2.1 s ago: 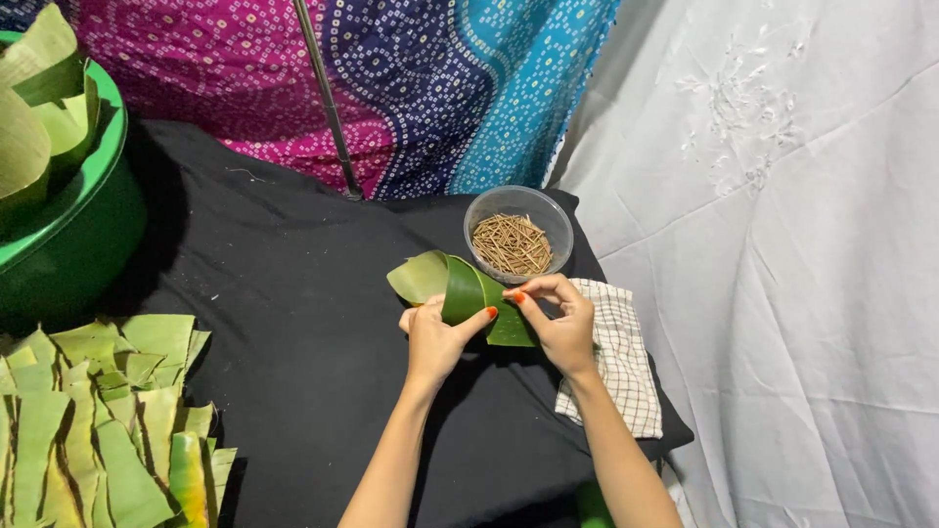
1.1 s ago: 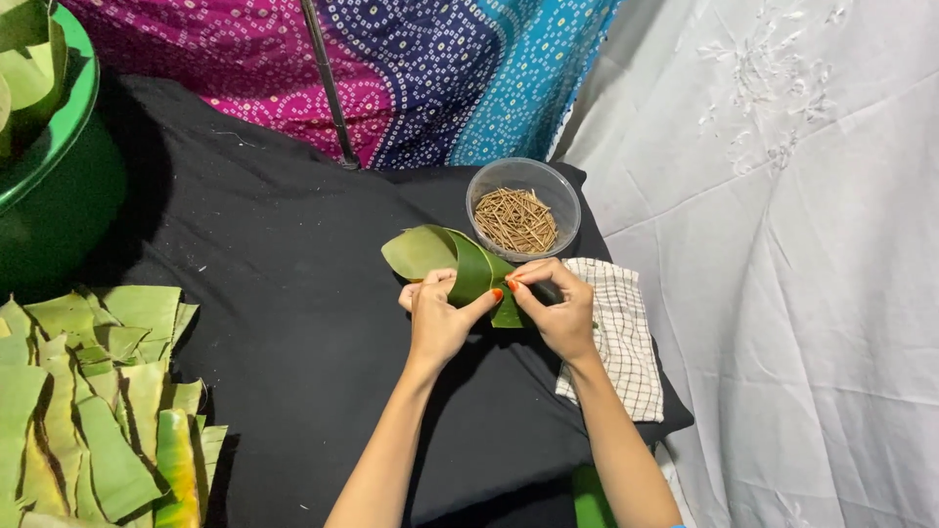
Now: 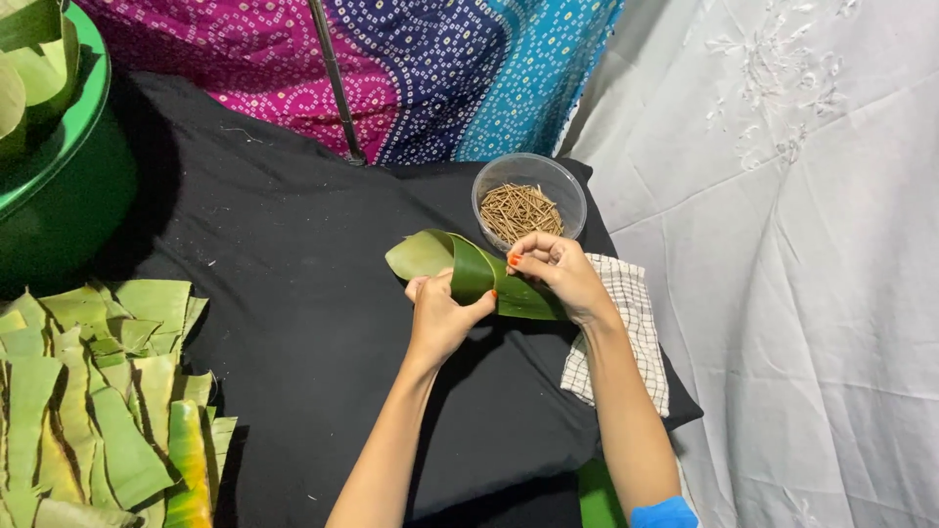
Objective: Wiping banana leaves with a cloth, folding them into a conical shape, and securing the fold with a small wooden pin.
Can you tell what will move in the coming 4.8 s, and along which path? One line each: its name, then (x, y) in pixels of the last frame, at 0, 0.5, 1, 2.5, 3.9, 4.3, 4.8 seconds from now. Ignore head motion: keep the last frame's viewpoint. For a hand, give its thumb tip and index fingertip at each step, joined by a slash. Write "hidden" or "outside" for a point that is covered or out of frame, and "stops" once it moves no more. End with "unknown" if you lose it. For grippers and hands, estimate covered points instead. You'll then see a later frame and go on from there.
rolled banana leaf cone: (471, 273) (471, 275) (472, 274) (350, 364) (439, 418) (461, 451) (437, 350)
left hand: (500, 297)/(488, 294) (498, 297)/(491, 292) (500, 298)/(493, 293) (364, 391)/(355, 347) (421, 469)/(402, 425) (417, 483)/(405, 411) (412, 462)/(400, 391)
right hand: (508, 261)/(505, 252) (509, 268)/(509, 264) (510, 270)/(510, 265) (390, 439)/(396, 360) (427, 414)/(428, 356) (432, 416)/(430, 362) (418, 435)/(412, 386)

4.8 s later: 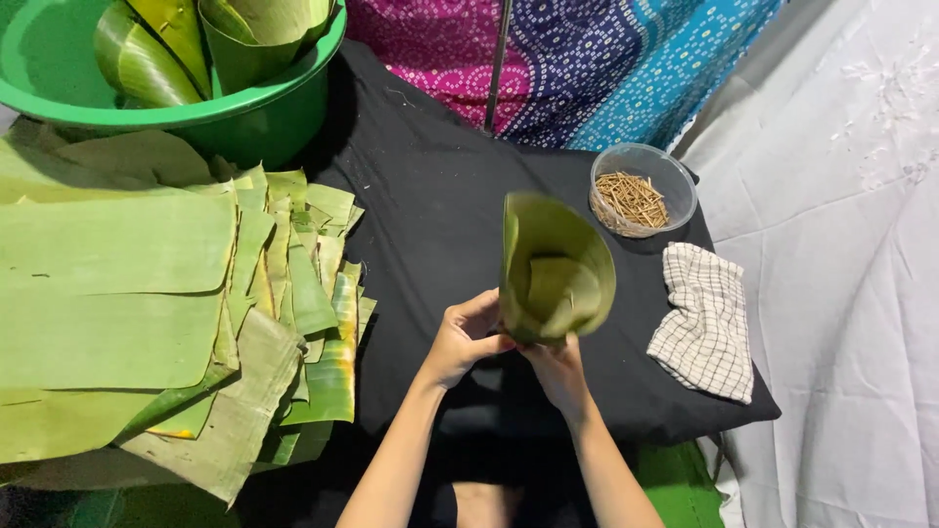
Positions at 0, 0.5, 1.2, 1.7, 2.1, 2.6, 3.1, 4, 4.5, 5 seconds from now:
rolled banana leaf cone: (553, 274) (513, 239) (514, 228) (504, 244) (499, 239) (455, 218) (270, 141) outside (141, 4) (203, 15)
left hand: (522, 349)/(521, 295) (515, 328)/(500, 269) (503, 315)/(484, 260) (493, 310)/(473, 267) (514, 323)/(469, 257) (458, 329)/(427, 268) (314, 285)/(268, 219) (181, 87)/(121, 45) (216, 134)/(181, 81) (123, 73)/(110, 46)
right hand: (517, 345)/(521, 304) (529, 335)/(515, 309) (527, 325)/(505, 307) (534, 326)/(495, 311) (513, 333)/(497, 307) (466, 336)/(446, 300) (347, 293)/(327, 234) (174, 104)/(167, 61) (143, 41)/(149, 15) (228, 53)/(253, 48)

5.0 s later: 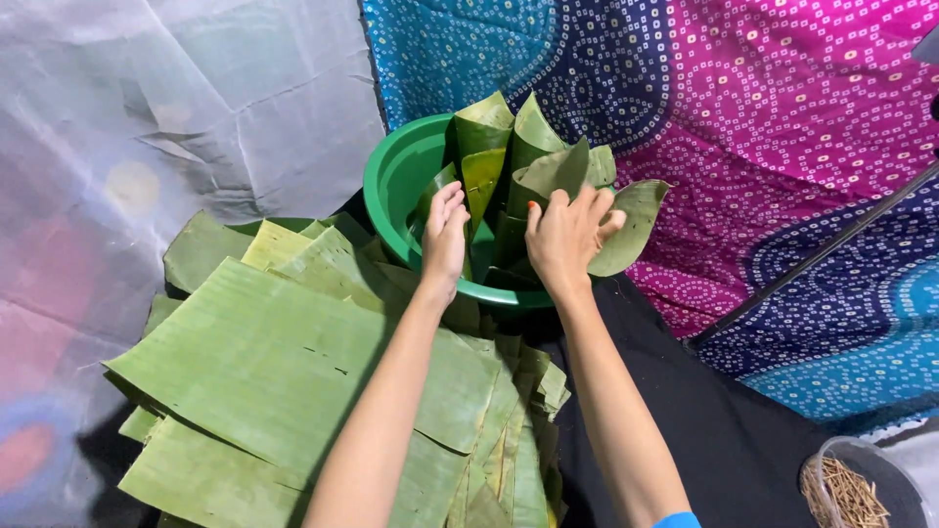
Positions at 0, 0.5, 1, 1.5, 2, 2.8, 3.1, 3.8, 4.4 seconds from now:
rolled banana leaf cone: (543, 185) (522, 205) stops
split rectangular banana leaf: (298, 381) (298, 381) (298, 381) (298, 381) (342, 371) (394, 411) (489, 456) outside outside
left hand: (463, 210)/(458, 182) (447, 187)/(453, 171) (419, 229)/(430, 200) (223, 354)/(194, 321) (189, 340)/(143, 309) (226, 386)/(224, 352) (324, 434)/(339, 387) outside/(570, 498) outside/(564, 521)
right hand: (533, 206)/(556, 210) (527, 208)/(563, 181) (561, 270)/(575, 245) (489, 398)/(502, 384) (462, 393)/(491, 410) (534, 413)/(536, 409) (638, 465)/(637, 460) outside outside

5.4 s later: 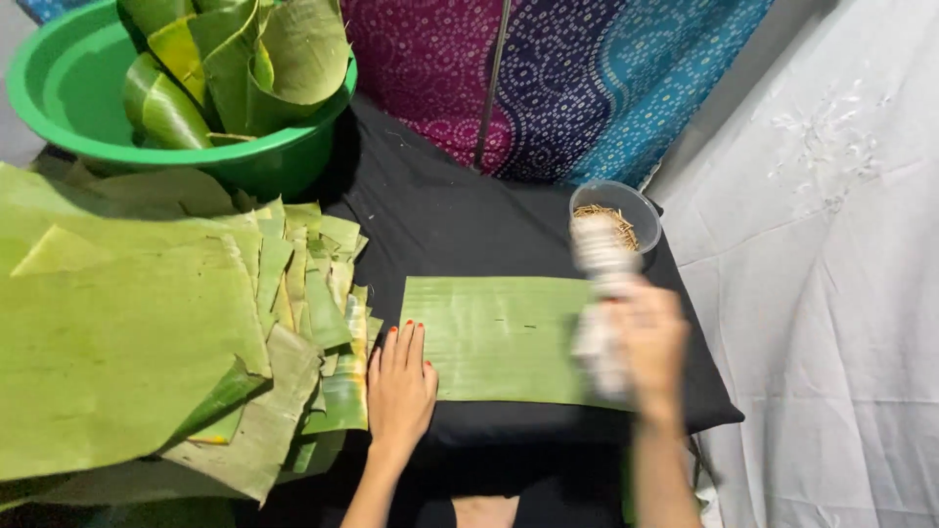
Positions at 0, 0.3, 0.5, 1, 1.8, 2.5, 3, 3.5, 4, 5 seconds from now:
white checkered cloth: (605, 301) (445, 320) (480, 319) (623, 328) (616, 324) (583, 324) (472, 328) (660, 327) (687, 336) (687, 336)
left hand: (425, 365)/(414, 327) (421, 379)/(413, 326) (423, 363)/(410, 326) (423, 362)/(412, 325) (423, 359)/(411, 324) (423, 363)/(410, 328) (426, 367)/(414, 329) (422, 365)/(410, 330) (403, 408)/(417, 358) (408, 324)/(403, 312)
right hand: (616, 309)/(623, 287) (425, 323)/(433, 286) (468, 320)/(471, 286) (625, 323)/(634, 296) (608, 314)/(617, 294) (578, 305)/(580, 315) (460, 334)/(455, 304) (671, 318)/(666, 296) (608, 414)/(608, 346) (636, 306)/(618, 312)

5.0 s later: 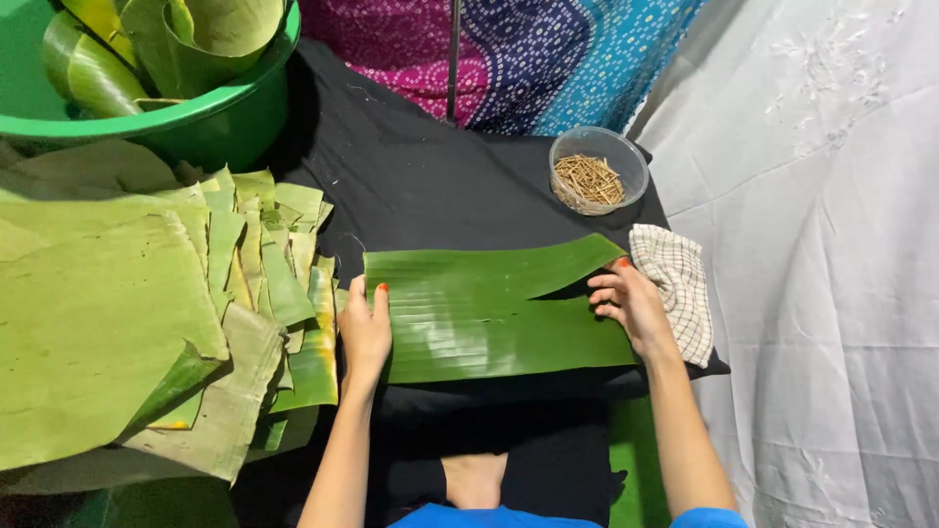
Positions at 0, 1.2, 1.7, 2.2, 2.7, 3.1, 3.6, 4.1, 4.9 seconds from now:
white checkered cloth: (675, 289) (441, 310) (557, 292) (427, 300) (613, 296) (428, 299) (632, 293) (665, 286) (669, 293)
left hand: (382, 290)/(377, 279) (376, 296)/(359, 261) (374, 297)/(358, 264) (375, 296)/(358, 259) (375, 294)/(358, 259) (374, 297)/(357, 262) (376, 289)/(357, 256) (401, 285)/(381, 256) (448, 427)/(460, 417)
right hand: (622, 261)/(605, 268) (450, 307)/(440, 282) (543, 292)/(551, 262) (417, 305)/(412, 269) (601, 297)/(605, 268) (420, 301)/(411, 272) (627, 295)/(627, 269) (650, 283)/(656, 265) (639, 247)/(576, 244)

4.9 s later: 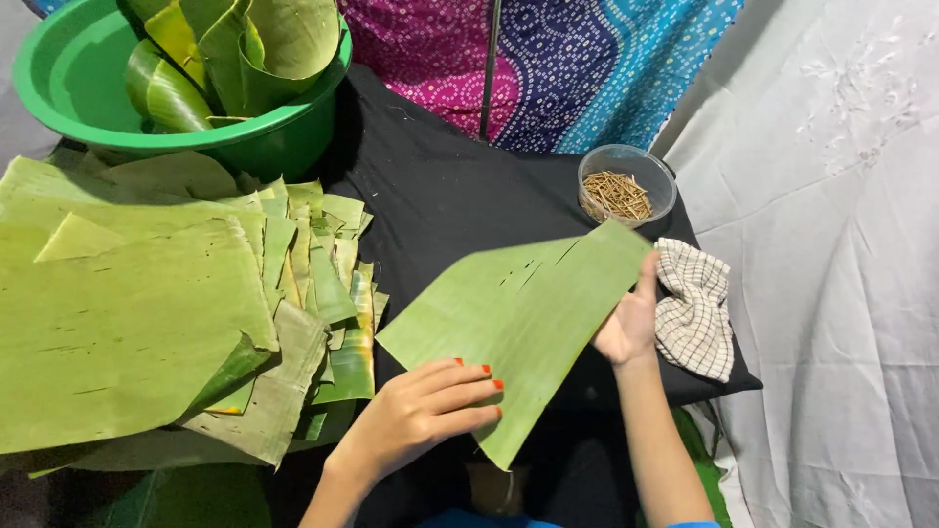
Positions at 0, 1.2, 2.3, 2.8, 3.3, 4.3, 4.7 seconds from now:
split rectangular banana leaf: (516, 315) (521, 284) (458, 228) (454, 212) stops
left hand: (480, 416)/(491, 407) (448, 318)/(454, 329) (497, 263)/(485, 245) (494, 272)/(478, 251) (492, 266)/(473, 248) (482, 271)/(483, 257) (476, 269)/(482, 259)
right hand: (659, 257)/(598, 253) (515, 349)/(512, 316) (479, 288)/(475, 267) (479, 283)/(480, 254) (475, 281)/(484, 250) (480, 276)/(479, 256) (476, 282)/(475, 260)

